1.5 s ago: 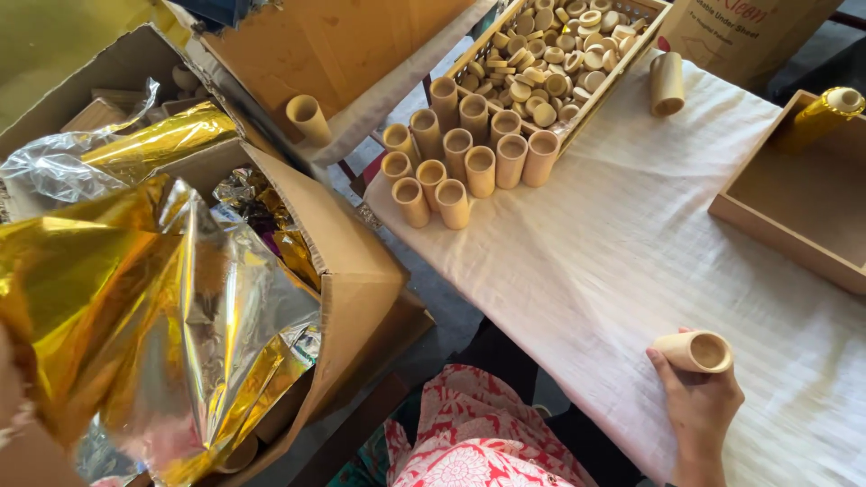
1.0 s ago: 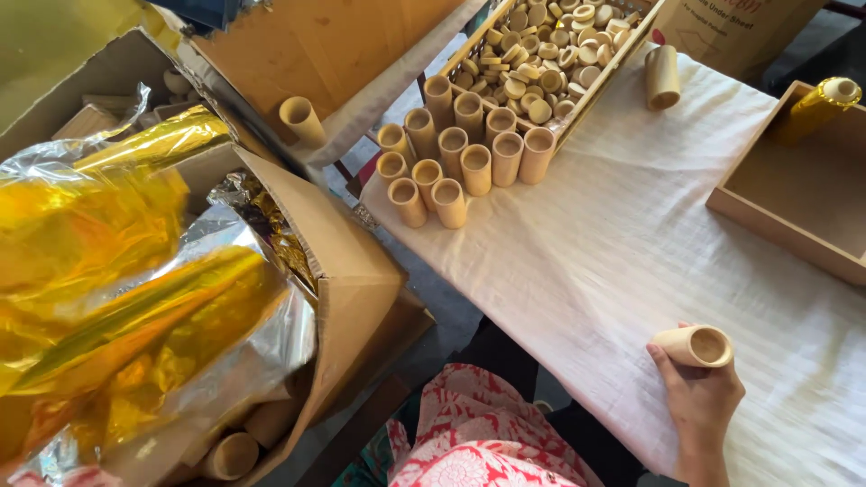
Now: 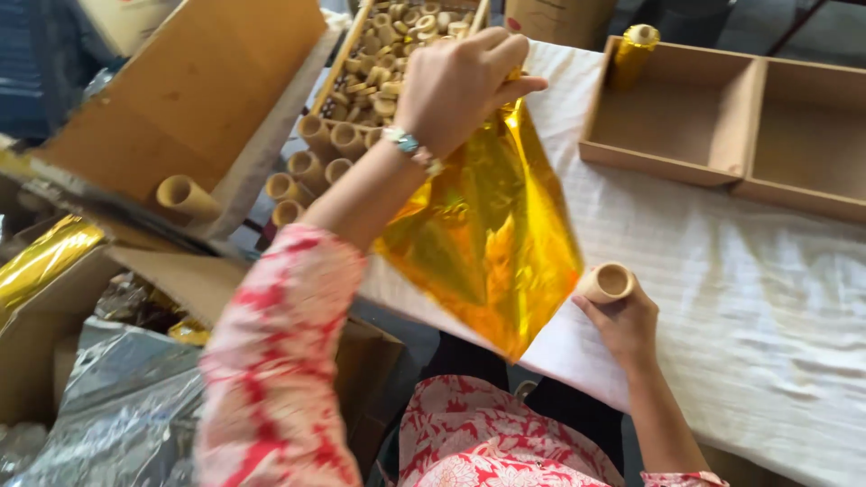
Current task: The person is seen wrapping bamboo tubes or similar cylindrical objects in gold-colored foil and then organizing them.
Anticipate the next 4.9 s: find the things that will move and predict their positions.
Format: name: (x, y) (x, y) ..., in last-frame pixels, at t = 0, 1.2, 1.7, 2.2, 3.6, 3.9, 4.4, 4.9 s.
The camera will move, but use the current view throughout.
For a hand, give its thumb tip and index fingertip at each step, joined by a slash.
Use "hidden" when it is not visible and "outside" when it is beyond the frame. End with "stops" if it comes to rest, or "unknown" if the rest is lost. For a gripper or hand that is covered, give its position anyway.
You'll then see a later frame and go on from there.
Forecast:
gold and silver foil sheet: (487, 230) (732, 234) (663, 213) (708, 168) (655, 252) (672, 265) (621, 306) (626, 329)
tan cylindrical tube: (605, 284) (623, 295) (623, 295) (623, 295) (660, 297) (627, 257) (626, 256) (628, 273)
left hand: (546, 86)/(499, 71) (595, 235)/(588, 228) (625, 132)/(626, 116) (636, 118)/(637, 110) (558, 291)/(573, 273) (575, 310)/(567, 277) (555, 273)/(550, 236) (559, 297)/(565, 285)
right hand: (577, 297)/(601, 272) (780, 251)/(808, 232) (755, 198)/(763, 188) (801, 168)/(787, 157) (615, 311)/(633, 281) (595, 278)/(624, 243) (592, 285)/(615, 236) (616, 264)/(632, 251)

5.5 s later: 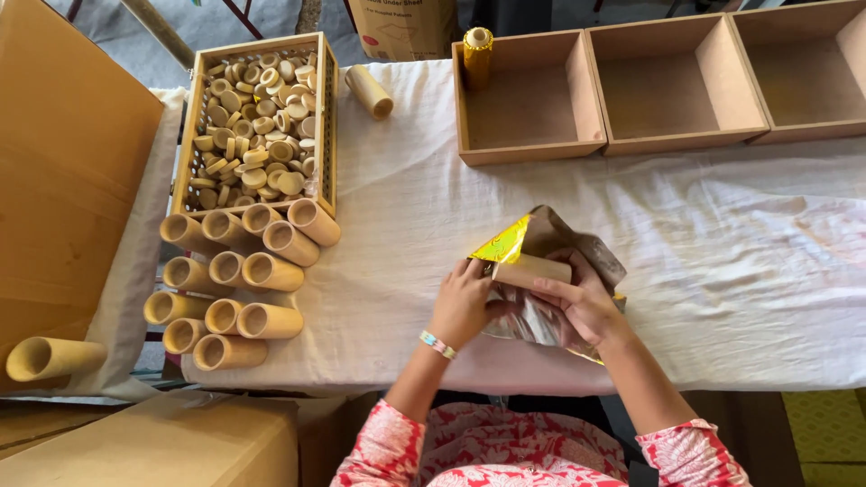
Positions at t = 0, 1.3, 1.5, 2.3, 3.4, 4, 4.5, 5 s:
gold and silver foil sheet: (548, 257) (534, 272) (533, 271) (530, 273) (536, 269) (536, 268) (528, 278) (538, 260)
tan cylindrical tube: (532, 273) (515, 316) (514, 320) (512, 322) (512, 318) (512, 311) (514, 308) (510, 301)
left hand: (513, 307)/(493, 280) (482, 290)/(479, 272) (488, 282)/(483, 264) (499, 274)/(499, 253) (490, 340)/(498, 308) (491, 332)/(495, 296) (488, 326)/(485, 295) (488, 325)/(486, 284)
right hand: (542, 280)/(548, 255) (524, 337)/(521, 297) (526, 343)/(519, 303) (526, 345)/(516, 312) (530, 347)/(525, 313) (536, 333)/(526, 297) (537, 327)/(534, 294) (535, 321)/(527, 284)

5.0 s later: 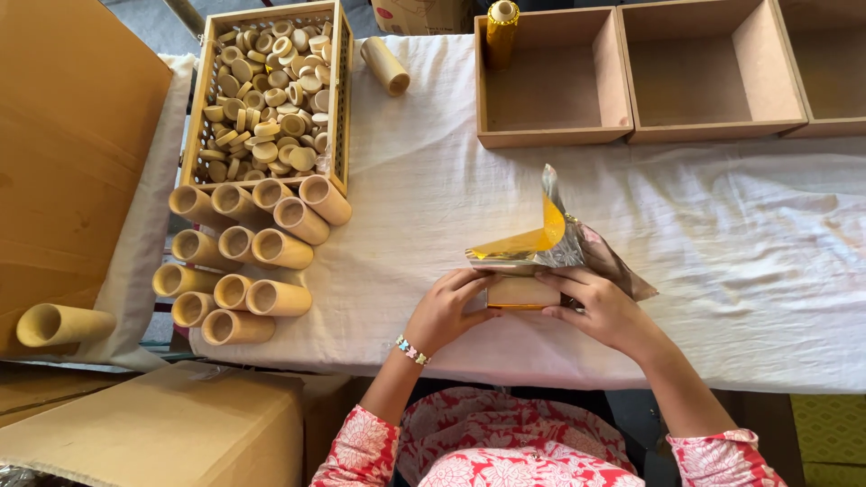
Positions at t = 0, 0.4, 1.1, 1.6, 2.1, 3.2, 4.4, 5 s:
gold and silver foil sheet: (552, 252) (554, 244) (554, 248) (561, 254) (574, 258) (566, 251) (560, 242) (560, 216)
left hand: (498, 316)/(497, 274) (497, 297)/(489, 266) (517, 302)/(518, 282) (516, 296)/(518, 278) (515, 288)/(515, 269) (490, 239)/(471, 215) (478, 211)/(474, 214) (478, 211)/(474, 213)
right hand: (546, 313)/(539, 275) (545, 298)/(545, 267) (544, 287)/(545, 265) (610, 243)/(609, 192) (634, 225)/(623, 204) (523, 285)/(523, 267) (520, 282)/(504, 252) (515, 273)/(496, 238)

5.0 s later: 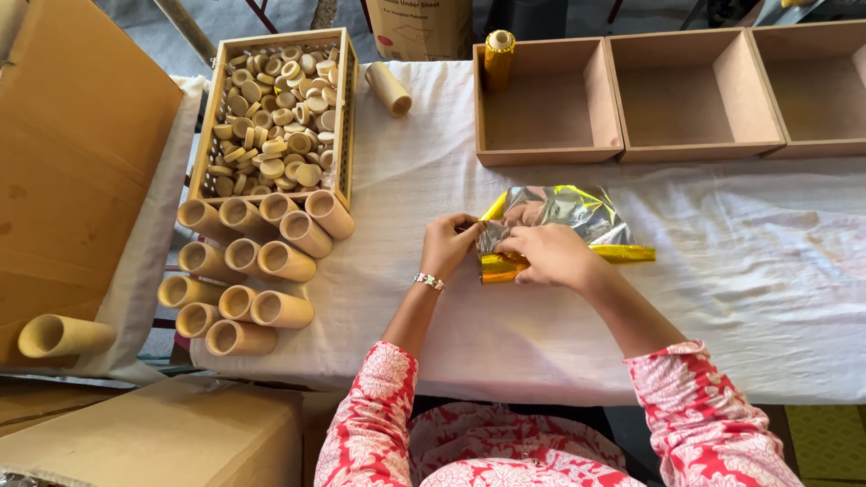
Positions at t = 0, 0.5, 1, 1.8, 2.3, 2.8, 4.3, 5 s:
gold and silver foil sheet: (562, 227) (564, 236) (562, 235) (561, 224) (556, 218) (548, 214) (553, 231) (557, 236)
left hand: (482, 222)/(478, 224) (480, 222)/(479, 223) (478, 222)/(480, 222) (480, 222)/(478, 225) (482, 221)/(475, 232) (481, 222)/(477, 224) (496, 264)/(493, 227) (495, 264)/(484, 237)
right hand: (519, 282)/(500, 248) (521, 293)/(500, 258) (521, 283)/(500, 264) (517, 275)/(495, 239) (515, 262)/(501, 237) (512, 255)/(500, 233) (621, 225)/(627, 224) (636, 251)/(641, 248)

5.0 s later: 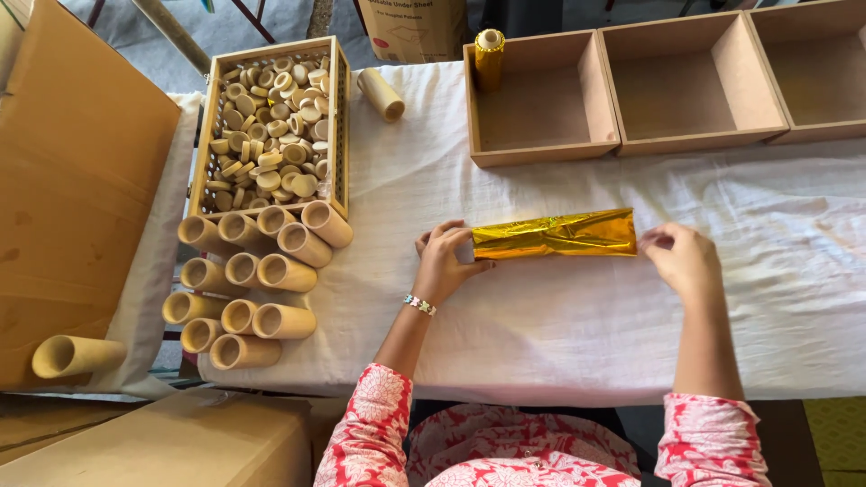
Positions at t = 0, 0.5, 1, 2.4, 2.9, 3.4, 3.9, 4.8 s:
gold and silver foil sheet: (555, 235) (559, 233) (555, 245) (554, 250) stops
left hand: (493, 267)/(481, 239) (491, 270)/(476, 239) (492, 282)/(482, 232) (497, 279)/(494, 242) (502, 282)/(503, 247) stops
right hand: (636, 247)/(642, 244) (522, 268)/(512, 242) (518, 283)/(508, 250) (520, 274)/(511, 242) (603, 242)/(609, 233) (641, 241)/(637, 231) (642, 250)/(646, 234) (554, 271)/(563, 266)

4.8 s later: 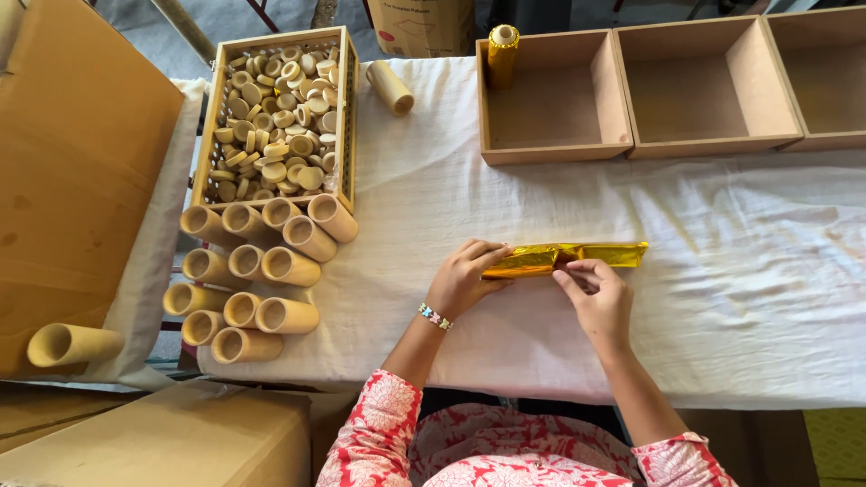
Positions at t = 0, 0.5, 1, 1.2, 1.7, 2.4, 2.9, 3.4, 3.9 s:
left hand: (507, 283)/(510, 247) (507, 284)/(510, 249) (506, 283)/(509, 248) (507, 283)/(510, 250) (506, 283)/(507, 250) (506, 283)/(507, 249) (509, 286)/(510, 254) (507, 285)/(506, 252) (494, 276)/(490, 242)
right hand: (560, 271)/(569, 266) (543, 274)/(557, 271) (543, 275)/(557, 273) (575, 261)/(591, 263) (614, 265)/(633, 261) (623, 274)/(635, 254) (674, 239)/(672, 233) (638, 274)/(644, 258) (683, 268)/(685, 270)

